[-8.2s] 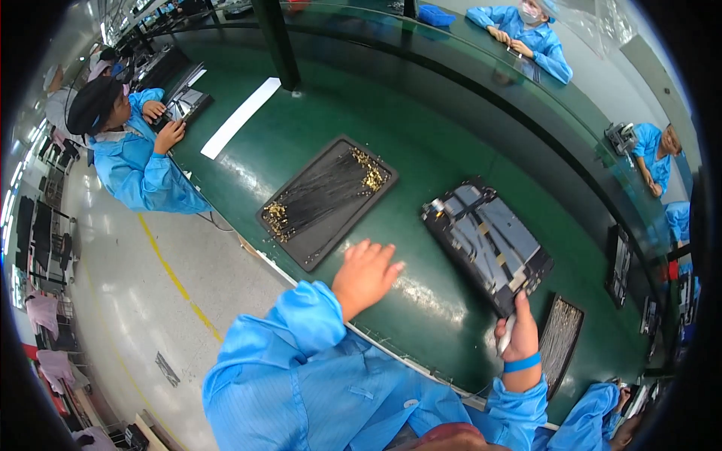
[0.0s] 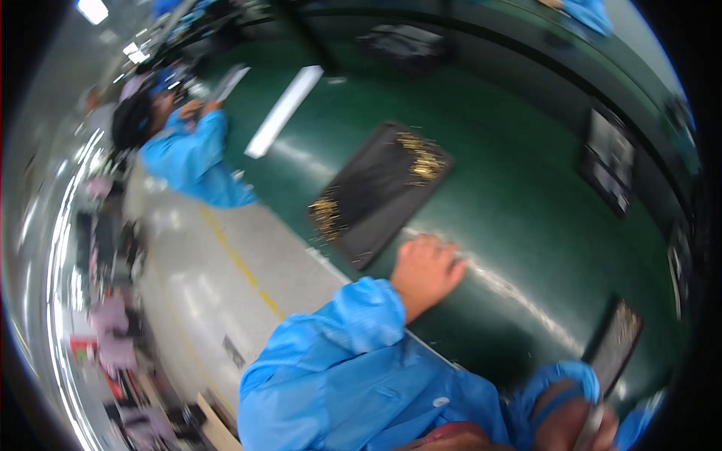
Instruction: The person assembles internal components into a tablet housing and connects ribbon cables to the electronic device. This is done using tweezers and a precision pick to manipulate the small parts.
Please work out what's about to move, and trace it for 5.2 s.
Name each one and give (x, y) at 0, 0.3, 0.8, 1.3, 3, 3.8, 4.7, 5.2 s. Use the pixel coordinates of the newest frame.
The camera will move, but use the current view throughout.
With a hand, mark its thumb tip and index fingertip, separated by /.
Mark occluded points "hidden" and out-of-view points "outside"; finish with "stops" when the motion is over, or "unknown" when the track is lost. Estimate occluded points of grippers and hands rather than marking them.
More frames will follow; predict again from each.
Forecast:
tablet housing on foam pad: (609, 158) (609, 158) (602, 138) (572, 175) (514, 301) stops
white-handled precision pick: hidden (590, 230) (585, 198) (531, 253) (454, 367) (465, 380) (472, 381) (496, 343)
thin black cable: hidden hidden hidden hidden (439, 275) (444, 337) (412, 313) (416, 297)
left hand: (461, 264)/(451, 247) (457, 266)/(450, 250) (451, 272)/(443, 254) (452, 266)/(443, 247) (424, 282)/(425, 278) (422, 341)/(429, 338) (456, 353)/(465, 349) (459, 328)/(469, 323)

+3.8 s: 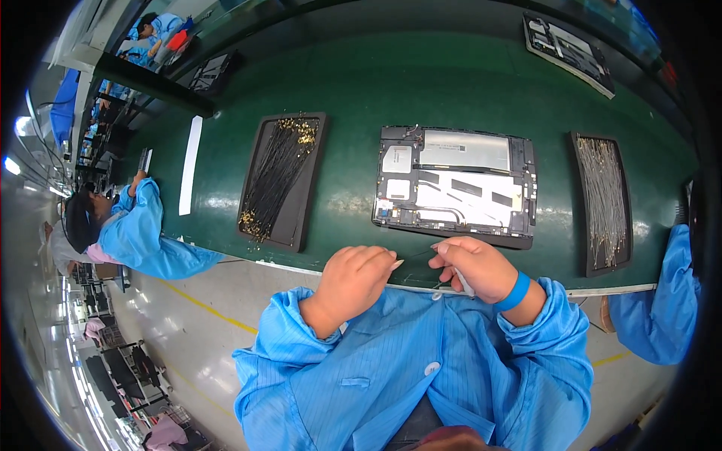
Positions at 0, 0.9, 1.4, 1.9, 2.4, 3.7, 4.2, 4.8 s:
white-handled precision pick: (464, 282) (469, 276) (458, 220) (449, 218) (436, 221) (451, 209) (446, 217) hidden
thin black cable: (413, 255) (363, 250) (360, 236) (360, 234) (359, 235) (420, 237) (418, 212) (408, 196)
left hand: (391, 269)/(392, 258) (431, 257)/(434, 246) (420, 236)/(424, 225) (419, 238)/(424, 226) (417, 239)/(423, 225) (410, 247)/(416, 247) (411, 235)/(418, 242) (410, 234)/(417, 244)
right hand: (442, 249)/(433, 255) (451, 242)/(441, 252) (475, 198)/(469, 178) (465, 205)/(462, 188) (437, 211)/(438, 204) (471, 173)/(456, 168) (445, 168)/(436, 169) (411, 198)/(413, 193)

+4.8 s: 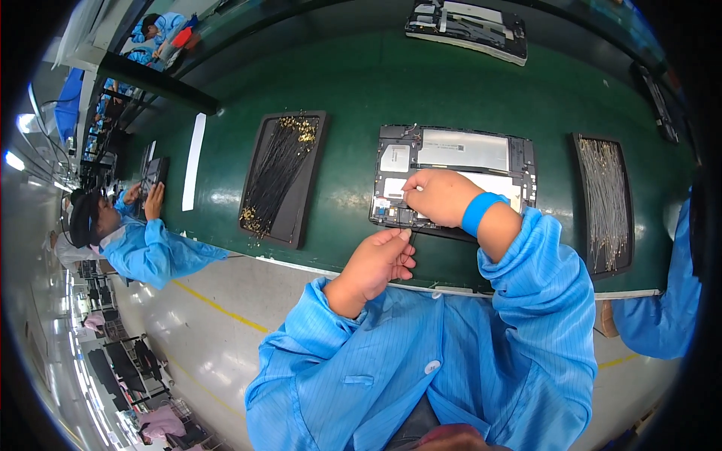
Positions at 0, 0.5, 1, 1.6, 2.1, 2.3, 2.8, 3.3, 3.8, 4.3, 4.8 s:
tablet housing on foam pad: (455, 178) (455, 178) (455, 178) (455, 178) (455, 178) (455, 178) (455, 178) (455, 178) (455, 178) (456, 187) (461, 87)
white-handled precision pick: hidden hidden hidden hidden (512, 292) (523, 252) (512, 234) (502, 229) (498, 223) (538, 274) (550, 191)
thin black cable: (405, 194) (441, 151) (441, 151) (441, 151) (441, 151) (441, 151) (441, 151) (441, 151) (441, 151) hidden hidden
thin gray cable: hidden hidden hidden (507, 276) (485, 251) (492, 233) (482, 233) (481, 230) hidden hidden hidden
left hand: (407, 231)/(414, 242) (389, 224)/(408, 237) (392, 227)/(410, 238) (455, 299)/(462, 271) (466, 262)/(471, 250) (469, 238)/(471, 227) (469, 239)/(473, 227) (467, 236)/(471, 225) (435, 211)/(436, 199) (383, 214)/(366, 199) (393, 209)/(369, 190)
right hand: (408, 196)/(411, 191) (610, 225)/(617, 223) (617, 257)/(617, 261) (538, 270)/(537, 270) (504, 251)/(494, 254) (550, 208)/(534, 199) (537, 226)/(535, 206) (517, 218)/(516, 206) (514, 196)/(508, 188) (529, 234)/(520, 247) (541, 133)/(541, 164)

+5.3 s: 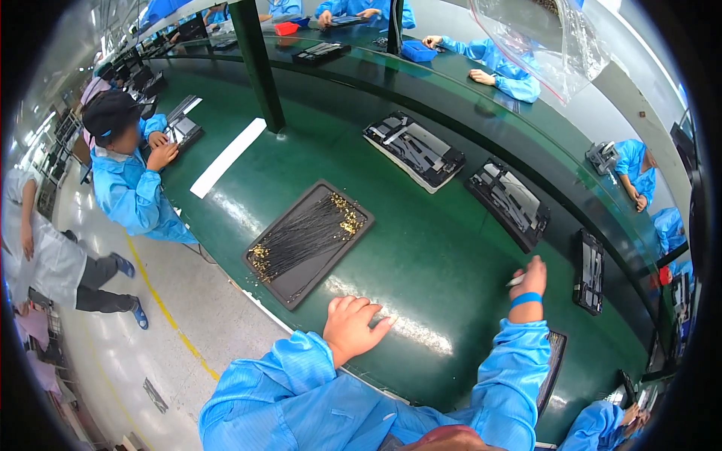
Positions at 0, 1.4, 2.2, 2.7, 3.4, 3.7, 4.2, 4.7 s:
white-handled precision pick: (516, 281) hidden (502, 433) (462, 365) hidden hidden hidden (518, 297)
right hand: (535, 255)/(535, 257) outside outside/(567, 379) (429, 364)/(491, 312) (480, 319)/(486, 317) (481, 320)/(486, 317) (482, 317)/(486, 314) (536, 266)/(529, 269)

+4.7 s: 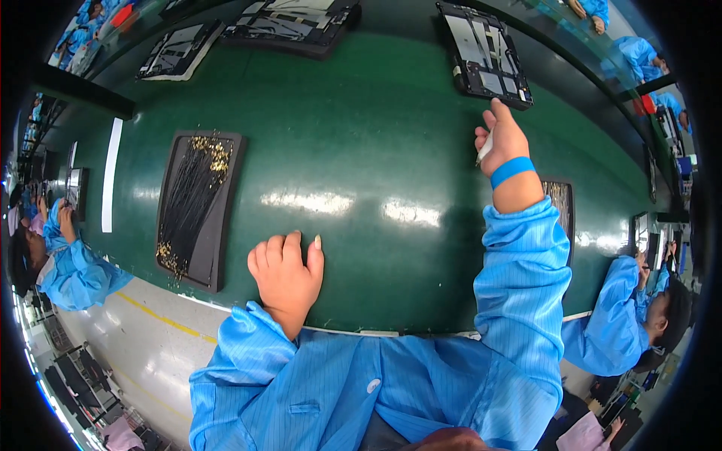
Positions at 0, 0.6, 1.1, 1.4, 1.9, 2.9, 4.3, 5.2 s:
tablet housing on foam pad: (484, 53) (473, 38) (391, 145) (355, 208) (360, 265) (380, 240) (402, 219) (402, 219)
white-handled precision pick: (485, 147) (477, 100) (379, 264) (347, 331) hidden hidden (411, 287) (400, 307)
thin black cable: hidden hidden hidden hidden hidden hidden (251, 249) (285, 273)
left hand: (312, 245)/(297, 235) (315, 250)/(298, 239) (311, 246)/(297, 237) (309, 269)/(346, 274) (275, 238)/(299, 234) (315, 296)/(290, 261) (252, 253)/(245, 252) (357, 282)/(363, 272)
right hand: (495, 101)/(488, 107) (485, 69)/(478, 76) (380, 208)/(373, 217) (333, 283)/(320, 298) (458, 261)/(463, 246) (467, 261)/(470, 254) (389, 287)/(390, 264) (389, 268)/(380, 252)

